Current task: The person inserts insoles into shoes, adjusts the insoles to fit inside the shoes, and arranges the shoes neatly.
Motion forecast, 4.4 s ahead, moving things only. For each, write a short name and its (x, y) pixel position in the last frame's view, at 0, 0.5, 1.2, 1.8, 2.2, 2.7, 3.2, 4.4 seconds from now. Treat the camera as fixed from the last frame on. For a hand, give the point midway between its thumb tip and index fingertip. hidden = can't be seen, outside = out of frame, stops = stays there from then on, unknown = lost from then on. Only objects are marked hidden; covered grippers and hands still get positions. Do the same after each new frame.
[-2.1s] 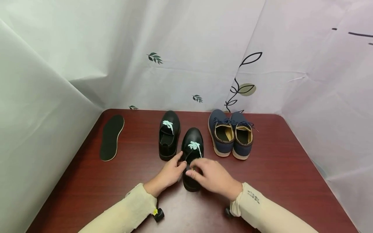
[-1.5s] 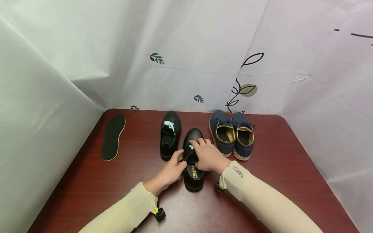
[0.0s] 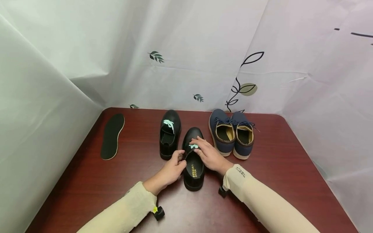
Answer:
black insole with blue underside: (112, 136) (112, 136) (112, 136) (113, 136) (114, 137) (115, 143) (118, 143) (114, 147)
left hand: (183, 158) (177, 162) (118, 139) (106, 134) (108, 140) (108, 132) (116, 136) (110, 144)

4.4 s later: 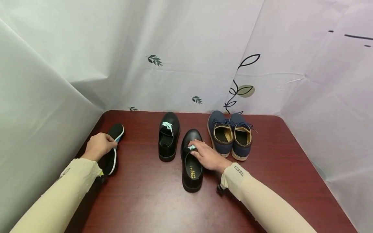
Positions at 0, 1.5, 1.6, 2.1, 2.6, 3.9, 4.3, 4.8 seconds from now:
black insole with blue underside: (113, 148) (147, 168) (152, 170) (175, 184) (182, 184) (194, 179) (194, 181) (196, 179)
left hand: (109, 146) (146, 164) (152, 167) (172, 180) (179, 179) (190, 168) (190, 170) (194, 166)

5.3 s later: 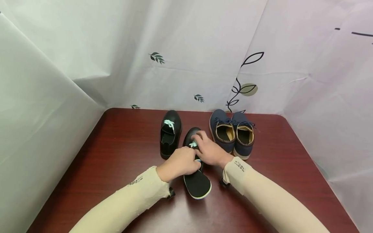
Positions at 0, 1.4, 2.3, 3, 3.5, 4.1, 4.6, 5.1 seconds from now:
left hand: (191, 166) (196, 163) (193, 169) (196, 170) (193, 173) (191, 167) (197, 170) (195, 175)

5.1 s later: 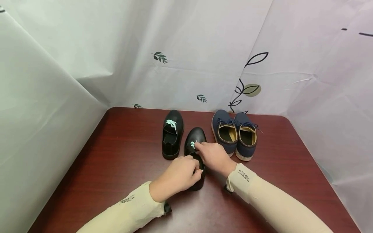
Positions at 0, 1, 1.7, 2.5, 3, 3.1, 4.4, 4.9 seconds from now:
black leather shoe with mint laces: (195, 155) (196, 155) (195, 157) (195, 158) (195, 157) (195, 157) (187, 151) (162, 130)
left hand: (197, 176) (200, 174) (198, 182) (197, 178) (179, 162) (178, 162) (171, 154) (144, 136)
right hand: (195, 153) (195, 152) (195, 153) (196, 159) (187, 181) (187, 185) (186, 192) (161, 174)

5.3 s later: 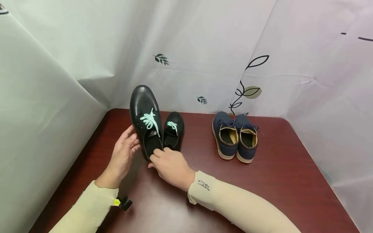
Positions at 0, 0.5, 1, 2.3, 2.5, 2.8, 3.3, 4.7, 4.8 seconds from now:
black leather shoe with mint laces: (147, 125) (148, 132) (153, 136) stops
left hand: (131, 130) (133, 133) (139, 137) (143, 136) (147, 137) (153, 138) (161, 133) (161, 129) (162, 129)
right hand: (148, 165) (144, 163) (144, 159) (152, 154) (164, 149) (191, 139) (232, 131) (236, 130) (237, 130)

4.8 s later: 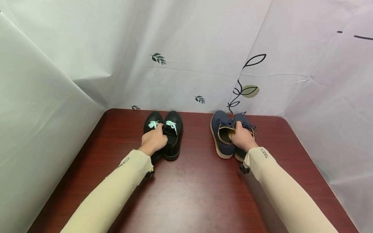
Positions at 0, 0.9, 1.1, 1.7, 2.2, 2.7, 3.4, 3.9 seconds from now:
black leather shoe with mint laces: (153, 134) (153, 134) (153, 134) (152, 134) (154, 135) (158, 135) (165, 136) (165, 136)
black leather shoe with mint laces: (173, 135) (172, 135) (173, 136) (173, 135) (174, 135) (178, 136) (185, 136) (185, 136)
navy sneaker with tan lining: (223, 134) (223, 134) (223, 135) (223, 134) (217, 135) (210, 135) (204, 136) (204, 136)
navy sneaker with tan lining: (244, 137) (244, 137) (244, 137) (244, 136) (238, 137) (231, 138) (224, 138) (224, 138)
left hand: (159, 129) (159, 129) (159, 129) (160, 128) (162, 128) (167, 129) (174, 130) (175, 129)
right hand: (235, 130) (235, 130) (235, 129) (234, 129) (228, 130) (220, 131) (213, 130) (213, 130)

